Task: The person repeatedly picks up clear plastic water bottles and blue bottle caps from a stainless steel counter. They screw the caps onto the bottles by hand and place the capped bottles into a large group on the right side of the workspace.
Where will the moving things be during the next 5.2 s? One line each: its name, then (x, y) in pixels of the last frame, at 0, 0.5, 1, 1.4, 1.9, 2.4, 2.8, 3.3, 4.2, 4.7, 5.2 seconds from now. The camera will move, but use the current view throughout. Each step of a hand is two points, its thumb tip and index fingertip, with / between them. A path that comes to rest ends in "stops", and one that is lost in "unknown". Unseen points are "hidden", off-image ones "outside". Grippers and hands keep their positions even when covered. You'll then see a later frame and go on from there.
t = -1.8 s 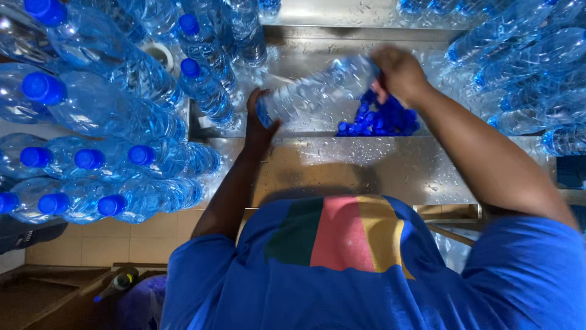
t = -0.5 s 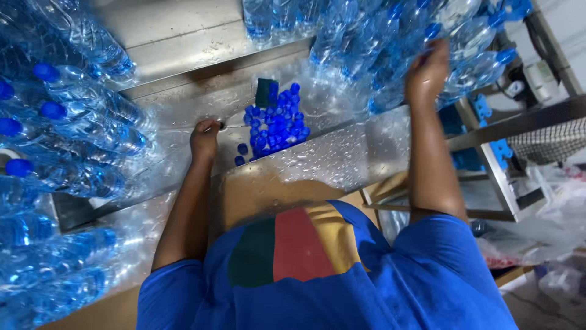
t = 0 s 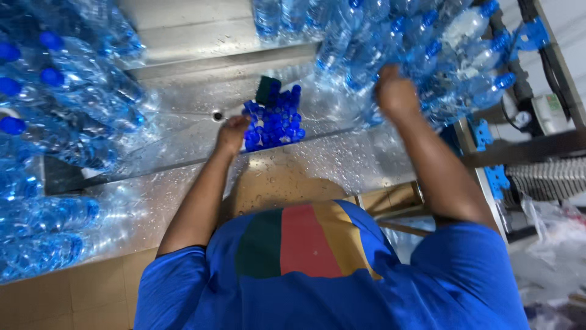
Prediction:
clear plastic water bottle: (380, 105) (231, 122) (191, 131) (195, 142) (155, 133) (94, 143) stops
clear plastic water bottle: hidden hidden hidden hidden hidden hidden hidden (415, 103) (308, 156) (217, 175) (165, 183)
blue bottle cap: hidden (280, 102) (238, 108) (193, 110) (127, 113) (49, 117) stops
blue bottle cap: hidden hidden hidden hidden hidden hidden hidden hidden hidden (255, 149) (167, 165)
left hand: (255, 114)/(253, 117) (181, 124)/(176, 121) (129, 139)/(131, 135) (152, 160)/(152, 150) (96, 159)/(77, 137) (141, 141)/(129, 127) (158, 133)/(145, 123) (260, 145)/(252, 141) (259, 143)/(264, 149) (168, 179)/(172, 181) (114, 208)/(114, 202)
right hand: (383, 86)/(389, 79) (282, 89)/(277, 96) (236, 121)/(242, 111) (223, 111)/(234, 107) (199, 99)/(212, 111) (48, 135)/(56, 112) (228, 140)/(233, 141) (400, 94)/(410, 95) (353, 132)/(351, 132) (252, 151)/(268, 138) (208, 148)/(223, 148)

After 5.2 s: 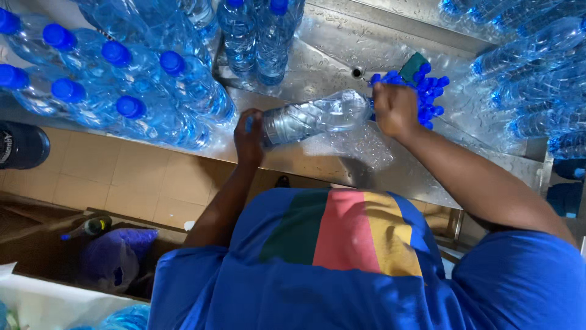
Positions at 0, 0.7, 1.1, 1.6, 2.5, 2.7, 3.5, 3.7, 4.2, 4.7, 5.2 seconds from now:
clear plastic water bottle: (314, 119) (239, 84) (238, 78) stops
clear plastic water bottle: hidden hidden hidden (537, 57) (393, 122) (383, 130) (324, 118) (315, 125) (219, 134) (196, 129) (196, 129)
blue bottle cap: (361, 106) (228, 61) (234, 43) stops
blue bottle cap: hidden hidden hidden hidden (464, 125) hidden hidden hidden (216, 129) (189, 112) (189, 112)
left hand: (267, 121)/(265, 114) (260, 108)/(262, 106) (263, 112)/(267, 109) (348, 126)/(353, 119) (367, 120)/(359, 102) (348, 119)/(342, 125) (274, 119)/(270, 113) (260, 137)/(258, 134) (257, 140)/(209, 153) (242, 142)/(197, 146) (366, 121)/(357, 107)
right hand: (363, 104)/(377, 111) (225, 85)/(233, 59) (361, 83)/(367, 82) outside (468, 105)/(448, 109) (470, 137)/(453, 104) (390, 103)/(388, 104) (376, 99)/(383, 112) (206, 139)/(241, 134) (354, 169)/(353, 144) (406, 126)/(412, 124)

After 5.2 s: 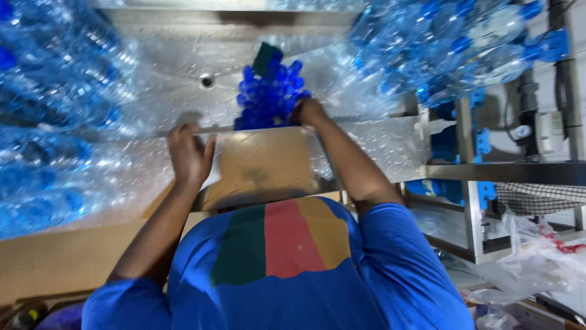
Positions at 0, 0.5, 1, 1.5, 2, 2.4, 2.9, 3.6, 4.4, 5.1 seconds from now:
clear plastic water bottle: hidden (487, 70) (487, 70) (487, 70) (452, 87) (404, 78) (238, 136) (198, 158) (61, 190) (56, 199)
blue bottle cap: hidden hidden hidden hidden hidden hidden (301, 119) (245, 130) outside outside
left hand: (218, 136)/(198, 127) (276, 114)/(249, 101) (272, 115)/(260, 97) (271, 121)/(248, 96) (249, 131)/(231, 110) (235, 134)/(225, 119) (194, 130)/(182, 121) (142, 152)/(152, 147) (117, 200)/(116, 194) (208, 151)/(210, 145)
right hand: (282, 120)/(289, 116) (354, 68)/(359, 57) (368, 75)/(363, 73) (435, 37)/(449, 30) (448, 27)/(452, 25) (420, 53)/(422, 51) (298, 103)/(294, 105) (251, 129)/(254, 117) (7, 214)/(9, 189) (297, 101)/(292, 88)

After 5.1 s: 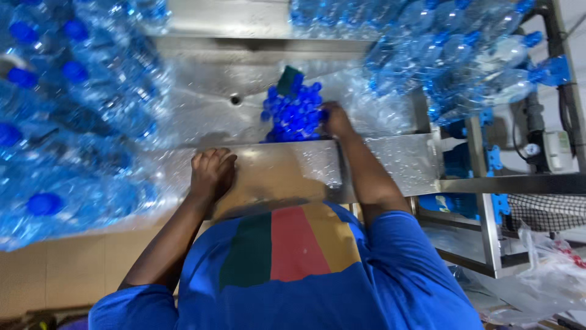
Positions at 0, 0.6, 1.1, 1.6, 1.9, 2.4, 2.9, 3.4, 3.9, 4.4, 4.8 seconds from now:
clear plastic water bottle: hidden (422, 65) (366, 121) (309, 105) (298, 109) (293, 118) (291, 97) (286, 77) outside outside outside
clear plastic water bottle: (485, 96) (485, 96) (485, 96) (485, 96) (485, 96) (485, 96) (485, 96) (485, 96) (485, 96) (485, 96) (474, 102)
blue bottle cap: hidden hidden hidden (362, 85) hidden hidden hidden (305, 54) outside outside outside
left hand: (236, 162)/(239, 156) (292, 133)/(293, 127) (292, 107)/(299, 122) (247, 94)/(252, 100) (246, 98)/(241, 98) (251, 105)/(252, 107) (242, 94)/(236, 89) (280, 109)/(257, 72) outside outside (244, 72)/(218, 59)
right hand: (316, 119)/(311, 107) (426, 20)/(432, 22) (378, 98)/(375, 94) (357, 86)/(347, 78) (341, 93)/(339, 97) (335, 90)/(332, 90) (342, 81)/(333, 90) (297, 57)/(296, 52) (307, 139)/(315, 136) (310, 127)/(312, 120) (520, 65)/(544, 64)

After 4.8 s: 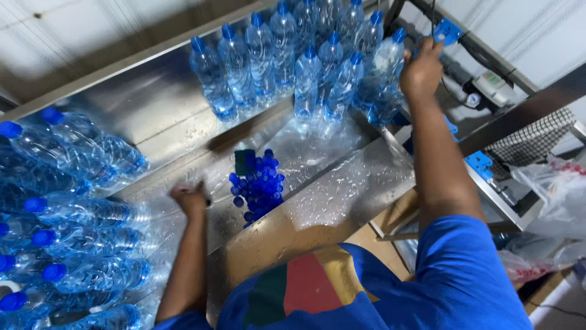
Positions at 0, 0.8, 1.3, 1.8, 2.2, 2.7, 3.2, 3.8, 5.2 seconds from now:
clear plastic water bottle: (392, 96) (300, 184) (276, 205) (259, 204) (220, 212) (124, 188) (110, 194) stops
clear plastic water bottle: (307, 84) (307, 84) (307, 84) (307, 84) (307, 84) (307, 84) (307, 84) (305, 87) (261, 203)
blue bottle cap: hidden hidden hidden (299, 180) (207, 180) (95, 179) (70, 185) stops
left hand: (200, 177)/(173, 181) (256, 180)/(269, 187) (230, 207)/(230, 208) (219, 214)/(213, 210) (253, 215)/(210, 193) (159, 175)/(104, 194) (139, 186)/(84, 208) (167, 203)/(158, 206) (220, 212)/(225, 213)
right hand: (401, 55)/(417, 47) (333, 153)/(325, 153) (310, 179)/(313, 174) (300, 166)/(311, 185) (215, 206)/(218, 195) (278, 186)/(271, 174) (269, 183)/(280, 173) (306, 50)/(299, 39) (281, 157)/(282, 161)

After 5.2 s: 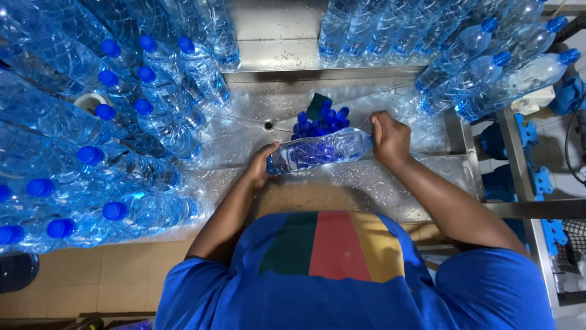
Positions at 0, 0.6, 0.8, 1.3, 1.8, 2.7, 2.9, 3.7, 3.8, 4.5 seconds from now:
clear plastic water bottle: (322, 151) (303, 139) (278, 129) (208, 101) stops
clear plastic water bottle: (334, 27) (334, 27) (334, 27) (334, 27) (334, 27) (332, 37) (307, 98) (320, 135) (313, 127) (261, 128)
blue bottle cap: hidden (355, 131) (286, 109) (191, 79) (183, 73) stops
blue bottle cap: hidden hidden hidden hidden hidden hidden (342, 74) (368, 116) (372, 120) (309, 98)
left hand: (282, 139)/(283, 143) (282, 159)/(264, 128) (292, 154)/(262, 120) (235, 109)/(183, 101) (225, 102)/(178, 111) (276, 115)/(265, 120) (255, 115)/(272, 130) (274, 133)/(272, 135) (266, 124)/(255, 122) (241, 157)/(212, 137)
right hand: (367, 120)/(365, 125) (353, 116)/(354, 138) (282, 118)/(296, 115) (344, 111)/(343, 103) (352, 76)/(353, 80) (338, 16)/(334, 8) (334, 79)/(335, 73) (371, 110)/(361, 108) (365, 104)/(360, 109) (305, 92)/(304, 109)

